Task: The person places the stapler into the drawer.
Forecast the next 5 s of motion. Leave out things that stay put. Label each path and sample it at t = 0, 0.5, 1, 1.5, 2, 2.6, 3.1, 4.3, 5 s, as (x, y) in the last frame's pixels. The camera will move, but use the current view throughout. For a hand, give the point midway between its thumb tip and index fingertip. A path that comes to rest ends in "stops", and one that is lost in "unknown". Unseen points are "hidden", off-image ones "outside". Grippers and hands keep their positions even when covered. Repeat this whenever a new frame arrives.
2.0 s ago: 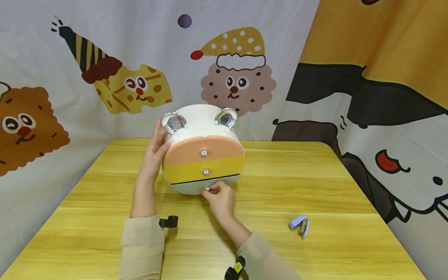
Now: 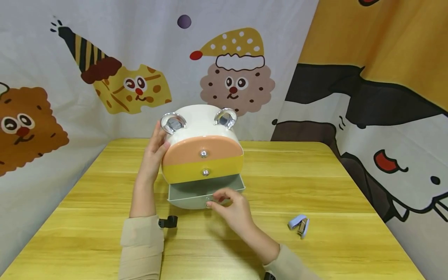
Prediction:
small lavender stapler: (300, 225) (300, 225) (300, 225) (300, 225) (300, 225) (300, 225) (300, 225) (299, 222) (292, 207)
right hand: (211, 202) (226, 197) (247, 196) (267, 197) (283, 202) (295, 213) (297, 218) (296, 226) (288, 210)

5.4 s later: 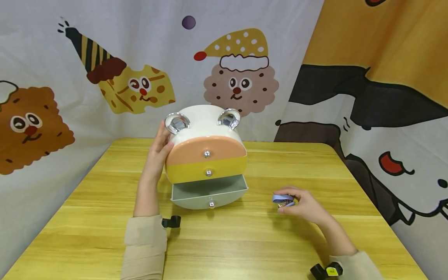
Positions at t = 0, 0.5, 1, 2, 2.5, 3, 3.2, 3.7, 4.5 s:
small lavender stapler: (283, 201) (269, 190) (257, 181) (237, 180) (233, 183) (202, 192) stops
right hand: (278, 203) (263, 191) (250, 183) (228, 180) (228, 183) (227, 182) (226, 184) (219, 199) (213, 208)

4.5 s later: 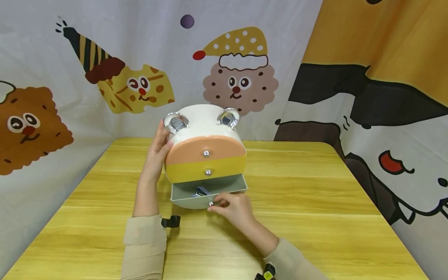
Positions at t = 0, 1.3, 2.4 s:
pale green drawer with silver knob: (210, 198) (208, 189) hidden
right hand: (213, 208) (209, 195) unknown

